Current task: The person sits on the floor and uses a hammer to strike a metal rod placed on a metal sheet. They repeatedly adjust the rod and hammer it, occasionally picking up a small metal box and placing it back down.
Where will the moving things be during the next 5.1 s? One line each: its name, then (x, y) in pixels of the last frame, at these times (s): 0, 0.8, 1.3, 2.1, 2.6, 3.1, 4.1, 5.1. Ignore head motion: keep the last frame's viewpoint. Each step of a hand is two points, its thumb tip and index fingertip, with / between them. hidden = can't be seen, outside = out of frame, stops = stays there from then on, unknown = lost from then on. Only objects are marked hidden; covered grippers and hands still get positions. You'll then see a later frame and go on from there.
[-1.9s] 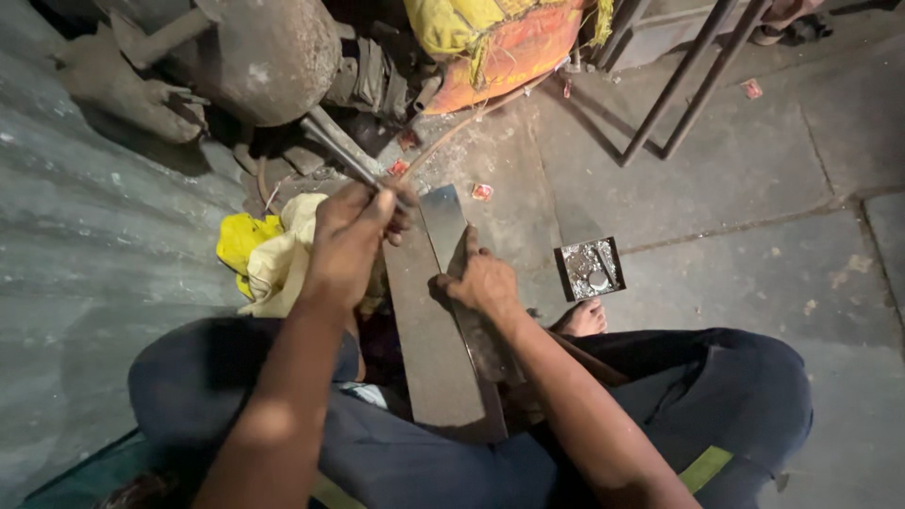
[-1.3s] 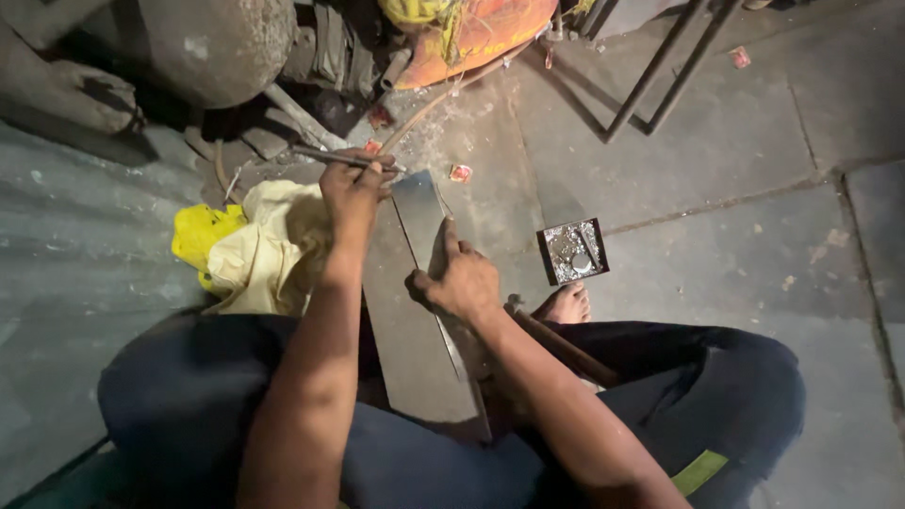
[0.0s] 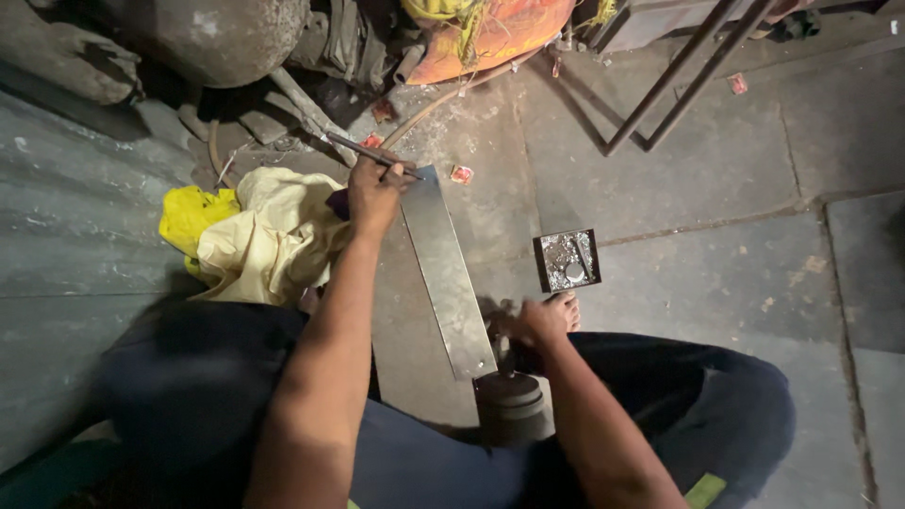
thin metal punch rod: (373, 154) (417, 161) (420, 167) (424, 162) (380, 161) (372, 162) (373, 165) (418, 196)
wooden-handled ball-peen hammer: (520, 329) (549, 251) (511, 219) (523, 207) (544, 270) (502, 314) (521, 363) (521, 363)
left hand: (401, 167)/(395, 160) (417, 176)/(416, 166) (415, 174)/(415, 168) (417, 183)/(421, 170) (401, 173)/(394, 162) (396, 178)/(390, 172) (405, 182)/(398, 184) (428, 219)/(429, 213)
right hand: (513, 303)/(560, 282) (541, 280)/(545, 259) (521, 281)/(541, 220) (519, 293)/(544, 231) (531, 287)/(539, 266) (503, 308)/(509, 305) (562, 264)/(569, 267) (435, 214)/(436, 199)

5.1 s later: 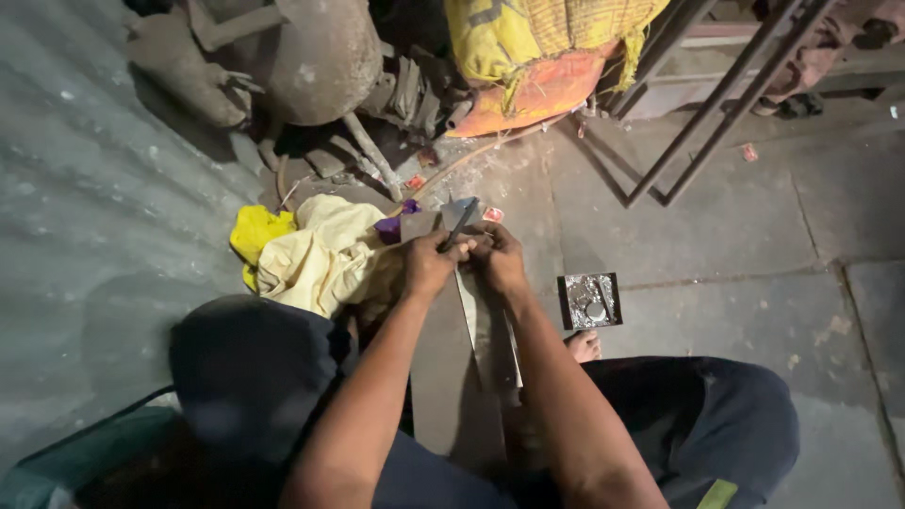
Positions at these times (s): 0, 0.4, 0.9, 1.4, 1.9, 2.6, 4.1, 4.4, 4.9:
thin metal punch rod: (460, 226) (427, 205) (441, 210) (494, 189) (479, 185) (482, 186) (514, 218) (517, 220) (430, 197)
long folded sheet-metal piece: (482, 296) (482, 296) (533, 294) (526, 300) (517, 293) (521, 294) (540, 316) (535, 322) (507, 311)
left hand: (467, 247)/(467, 242) (440, 232)/(437, 241) (457, 229)/(461, 233) (512, 228)/(529, 225) (509, 231)/(519, 231) (510, 230)/(524, 227) (539, 245)/(551, 231) (537, 246)/(543, 240) (455, 208)/(448, 215)
right hand: (472, 244)/(473, 231) (466, 274)/(507, 241) (509, 290)/(559, 235) (512, 330)/(570, 262) (510, 330)/(563, 263) (512, 330)/(565, 263) (513, 326)/(577, 248) (512, 319)/(565, 240) (487, 278)/(517, 217)

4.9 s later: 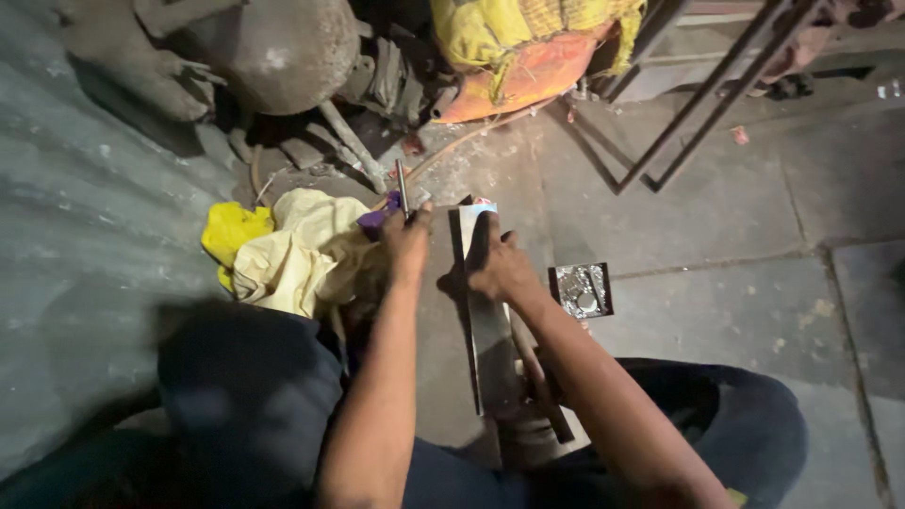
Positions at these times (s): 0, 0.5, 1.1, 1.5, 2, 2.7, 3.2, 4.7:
thin metal punch rod: (402, 192) (420, 202) (473, 283) (482, 301) (487, 300) (479, 295) (470, 256) (527, 240)
wooden-handled ball-peen hammer: (533, 365) (533, 365) (506, 334) (543, 323) (565, 253) (531, 269) (528, 326) (539, 384)
long folded sheet-metal piece: (489, 308) (469, 302) (457, 294) (465, 307) (467, 302) (463, 297) (466, 287) (501, 301)
left hand: (429, 203)/(422, 210) (445, 221)/(433, 234) (457, 281)/(445, 276) (455, 293)/(445, 266) (459, 301)/(454, 279) (452, 294)/(444, 268) (454, 268)/(447, 261) (539, 219)/(596, 234)
right hand: (467, 275)/(495, 208) (445, 281)/(455, 207) (513, 347)/(536, 337) (534, 324)/(545, 335) (562, 284)/(558, 279) (533, 280)/(534, 299) (513, 300)/(521, 281) (566, 306)/(546, 275)

